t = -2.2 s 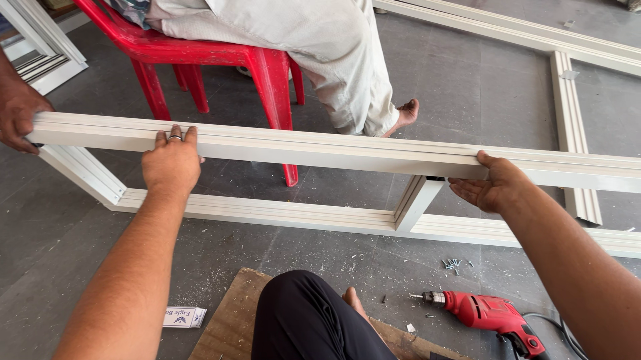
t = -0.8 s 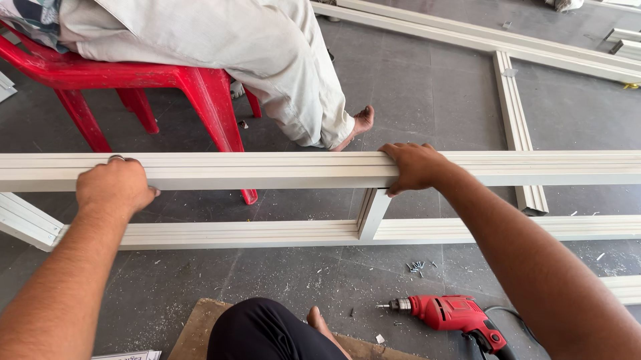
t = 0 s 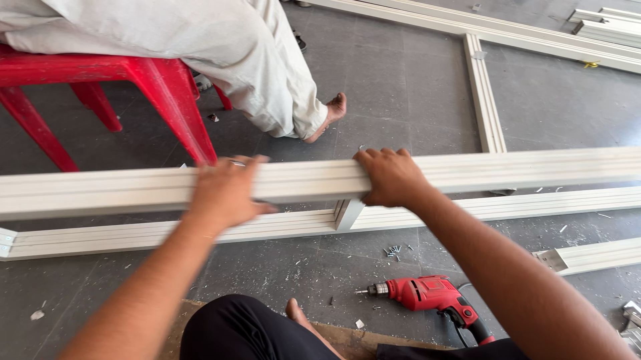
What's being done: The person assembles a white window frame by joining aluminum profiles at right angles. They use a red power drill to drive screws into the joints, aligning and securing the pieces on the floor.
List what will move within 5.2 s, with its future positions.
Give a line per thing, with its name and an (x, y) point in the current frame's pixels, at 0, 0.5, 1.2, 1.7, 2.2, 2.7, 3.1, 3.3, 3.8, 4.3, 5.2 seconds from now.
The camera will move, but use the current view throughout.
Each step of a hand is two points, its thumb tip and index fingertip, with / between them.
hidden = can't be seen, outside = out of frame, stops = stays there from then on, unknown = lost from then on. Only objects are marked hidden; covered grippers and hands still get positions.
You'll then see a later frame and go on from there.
white aluminum window frame: (350, 210) (356, 206) (362, 199) (354, 191) (346, 217) (354, 218) (368, 227) (375, 239) (375, 263) (361, 247) (345, 246)
left hand: (273, 214)/(258, 155) (325, 203)/(320, 158) (361, 192)/(342, 143) (349, 182)/(343, 131) (336, 204)/(330, 173) (346, 210)/(340, 177) (355, 235)/(352, 201) (353, 257)/(358, 215) (347, 283)/(355, 244) (352, 295)/(364, 263) (358, 306)/(358, 276)
right hand: (365, 202)/(359, 161) (362, 197)/(354, 156) (371, 181)/(372, 135) (468, 248)/(489, 219) (405, 230)/(420, 208) (421, 222)/(442, 208) (462, 216)/(441, 226) (462, 220)/(444, 231) (474, 254)/(460, 258) (383, 232)/(398, 228) (351, 246)/(357, 269)

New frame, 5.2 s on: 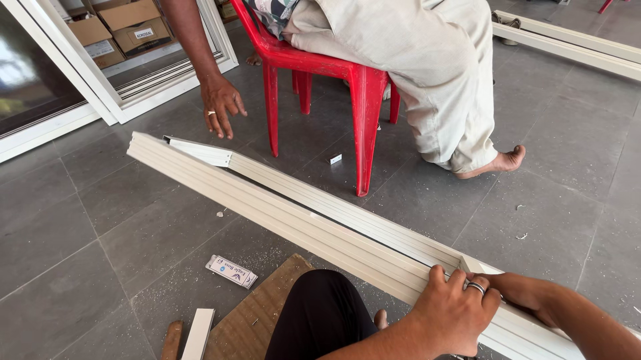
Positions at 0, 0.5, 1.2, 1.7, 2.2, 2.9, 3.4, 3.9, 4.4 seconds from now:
white aluminum window frame: (473, 268) (474, 264) (480, 260) (479, 268) (469, 273) (480, 250) (511, 210) (503, 233) (475, 238)
left hand: (471, 325)/(481, 297) (459, 323)/(475, 294) (463, 342)/(477, 295) (466, 347)/(461, 303) (450, 226)/(464, 202) (470, 201)/(474, 187) (501, 157)/(513, 136) (511, 189)/(522, 185) (448, 196)/(477, 167)
right hand: (476, 273)/(473, 300) (469, 274)/(467, 299) (458, 278)/(456, 297) (465, 310)/(454, 313) (463, 318)/(452, 321) (477, 308)/(479, 290) (487, 283)/(501, 237) (468, 279)/(482, 240) (487, 289)/(498, 251)

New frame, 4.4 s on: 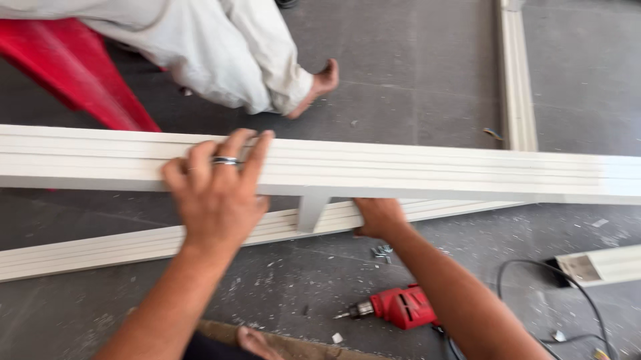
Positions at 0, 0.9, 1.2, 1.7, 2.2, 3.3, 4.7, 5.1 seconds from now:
white aluminum window frame: (314, 208) (294, 197) (291, 194) (285, 198) (284, 197) (300, 190) stops
red power drill: (406, 306) (406, 306) (406, 306) (406, 306) (406, 306) (406, 306) (434, 280) (412, 277)
small silver screw: hidden hidden hidden hidden hidden hidden (324, 226) (308, 241)
left hand: (254, 182)/(265, 138) (235, 183)/(243, 129) (230, 165)/(242, 120) (227, 168)/(239, 122) (224, 168)/(239, 119) (303, 229)/(300, 208) (304, 238)/(312, 233) (300, 244)/(308, 240)
right hand: (352, 238)/(353, 193) (345, 236)/(352, 197) (299, 217)/(319, 166) (279, 214)/(302, 171) (278, 218)/(302, 168) (447, 280)/(457, 279) (463, 299)/(427, 271) (436, 290)/(415, 268)

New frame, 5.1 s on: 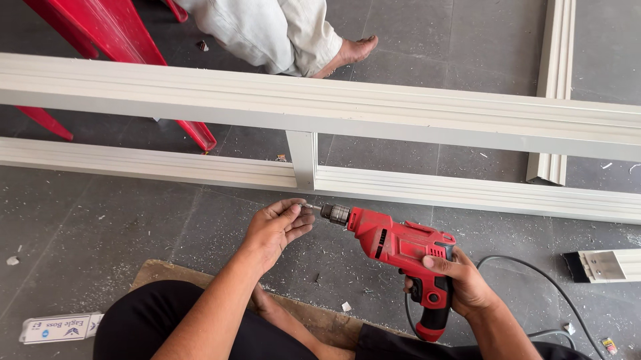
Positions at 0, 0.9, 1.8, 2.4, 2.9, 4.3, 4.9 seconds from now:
white aluminum window frame: (302, 155) (302, 155) (295, 155) (293, 163) (289, 166) (268, 163) (272, 160)
red power drill: (403, 246) (419, 241) (430, 239) (402, 229) (404, 238) (413, 247) (417, 237)
small silver screw: (306, 205) (331, 185) (342, 177) (316, 189) hidden hidden hidden
left hand: (297, 207)/(305, 204) (298, 195)/(285, 151) (302, 203)/(297, 175) (297, 205)/(297, 175) (296, 198)/(296, 192) (244, 153)/(282, 168) (270, 164)/(282, 166)
right hand: (425, 261)/(407, 241) (439, 234)/(421, 238) (442, 224)/(424, 230) (412, 203)/(400, 211) (403, 203)/(394, 215) (392, 180)/(385, 200) (398, 161)/(388, 179)

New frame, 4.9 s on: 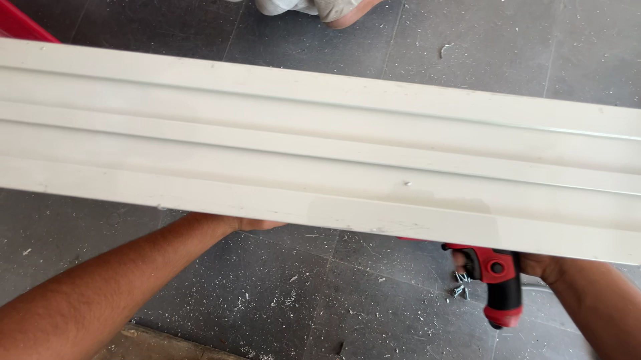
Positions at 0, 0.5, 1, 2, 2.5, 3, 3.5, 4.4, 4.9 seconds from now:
white aluminum window frame: (275, 202) (269, 197) (257, 191) (261, 183) (268, 191) stops
red power drill: (486, 260) (452, 243) (422, 220) (416, 237) (624, 312) outside (637, 299) (516, 343) (516, 337)
left hand: (275, 158)/(293, 170) (286, 200)/(287, 180) (284, 209)/(286, 180) (271, 209)/(269, 179) (261, 213)/(261, 178) (480, 268)/(475, 250) (450, 257)/(452, 249) (338, 229)/(347, 219) (339, 228)/(348, 222)
right hand: (488, 175)/(462, 196) (451, 226)/(432, 221) (440, 218)/(425, 225) (438, 252)/(423, 239) outside/(610, 313) outside outside/(610, 292) outside/(509, 321) outside/(510, 309)

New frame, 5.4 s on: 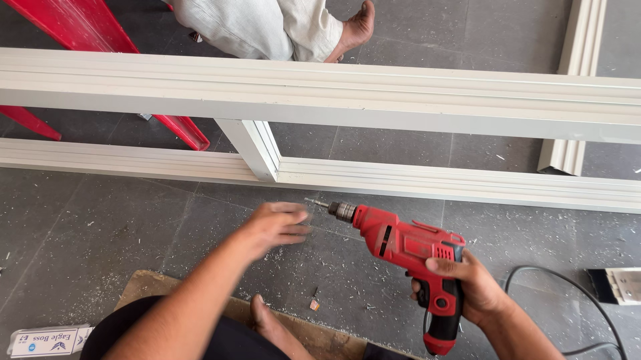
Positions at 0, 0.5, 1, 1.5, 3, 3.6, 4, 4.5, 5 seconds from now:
white aluminum window frame: (250, 146) (254, 155) (251, 160) (251, 157) (249, 159) (250, 162) (254, 164) (430, 188) (599, 208)
red power drill: (413, 246) (377, 193) (373, 198) (376, 202) (363, 192) (361, 193) (360, 191) (545, 248) outside
small silver screw: (311, 200) (291, 173) hidden hidden hidden hidden hidden hidden hidden
left hand: (303, 215)/(304, 211) (270, 198)/(271, 173) (270, 201)/(268, 173) (271, 196)/(271, 183) (267, 196)/(267, 184) (268, 199)/(266, 189) (273, 202)/(269, 192) (410, 215)/(395, 182) (514, 235)/(513, 187)
right hand: (429, 262)/(412, 253) (394, 198)/(380, 199) (387, 196)/(379, 206) (386, 188)/(376, 200) (369, 191)/(365, 198) (367, 190)/(365, 196) (368, 196)/(365, 198) (566, 267)/(536, 250) outside

